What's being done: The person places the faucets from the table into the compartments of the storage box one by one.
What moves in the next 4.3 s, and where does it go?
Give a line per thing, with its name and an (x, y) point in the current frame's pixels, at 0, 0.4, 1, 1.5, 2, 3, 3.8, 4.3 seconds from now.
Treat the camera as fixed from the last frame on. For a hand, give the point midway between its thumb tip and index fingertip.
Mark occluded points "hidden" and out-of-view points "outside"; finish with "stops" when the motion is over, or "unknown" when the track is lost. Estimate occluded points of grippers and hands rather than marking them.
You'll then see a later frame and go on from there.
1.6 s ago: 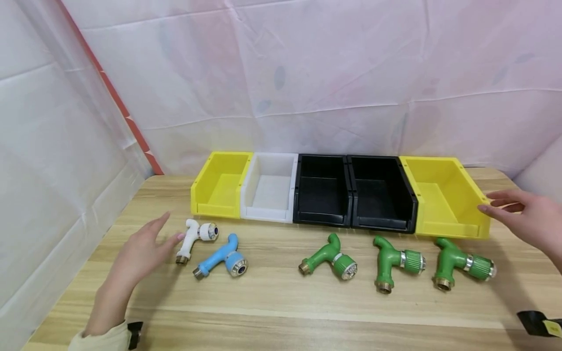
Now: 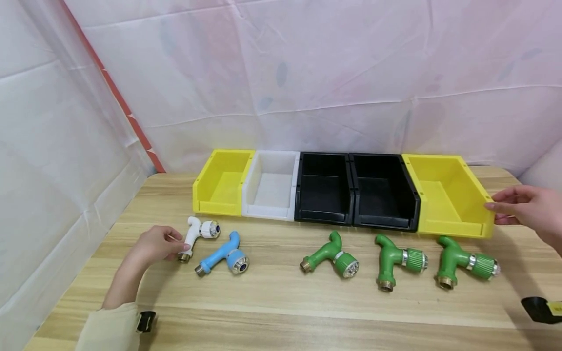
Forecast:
white faucet: (194, 232) (194, 232) (194, 232) (192, 234) (188, 235) (199, 210) (209, 190) (214, 180)
left hand: (189, 249) (189, 252) (191, 256) (189, 259) (183, 260) (197, 238) (209, 214) (215, 203)

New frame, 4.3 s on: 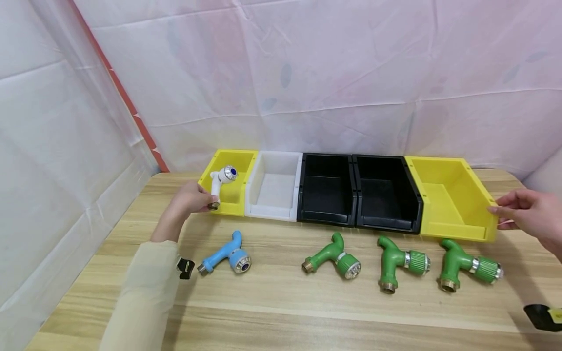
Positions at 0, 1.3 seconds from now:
left hand: (218, 203) (228, 193)

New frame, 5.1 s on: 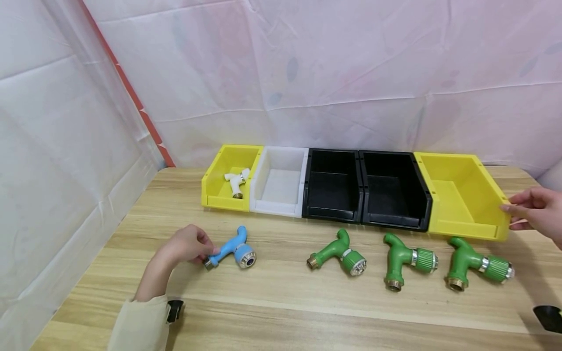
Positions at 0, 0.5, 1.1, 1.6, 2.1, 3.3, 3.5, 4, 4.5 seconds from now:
blue faucet: (233, 246) (233, 245) (233, 245) (233, 246) (233, 240) (251, 211) (253, 207) (262, 199) (267, 189)
left hand: (219, 255) (219, 263) (221, 264) (221, 265) (222, 259) (244, 234) (247, 230) (258, 221) (264, 212)

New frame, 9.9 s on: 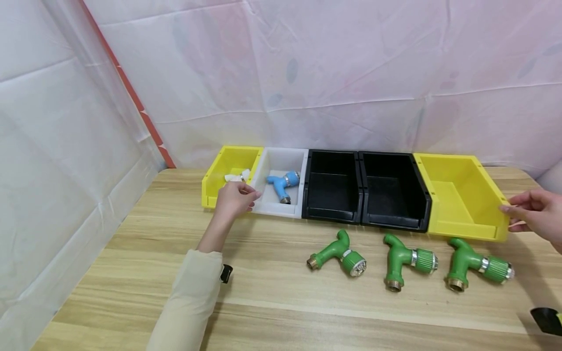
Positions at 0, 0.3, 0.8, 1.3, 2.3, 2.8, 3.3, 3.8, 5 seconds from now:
green faucet: (338, 249) (338, 249) (338, 249) (338, 249) (337, 248) (338, 248) (338, 249) (337, 247) (328, 204)
left hand: (266, 196) (269, 201) (287, 210) (305, 221) (328, 255) (329, 264) (328, 267) (329, 265) (324, 227)

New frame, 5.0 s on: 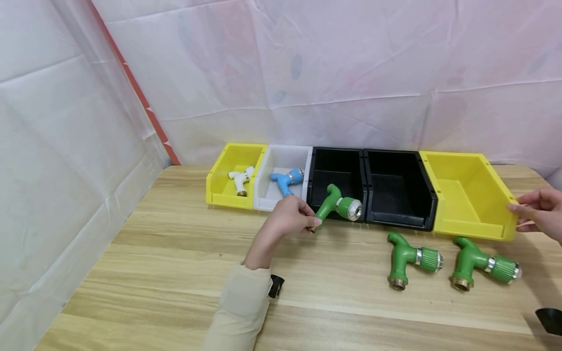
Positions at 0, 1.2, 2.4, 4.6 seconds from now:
green faucet: (332, 202) (341, 178) (335, 164) (331, 184)
left hand: (328, 225) (343, 201) (342, 180) unknown

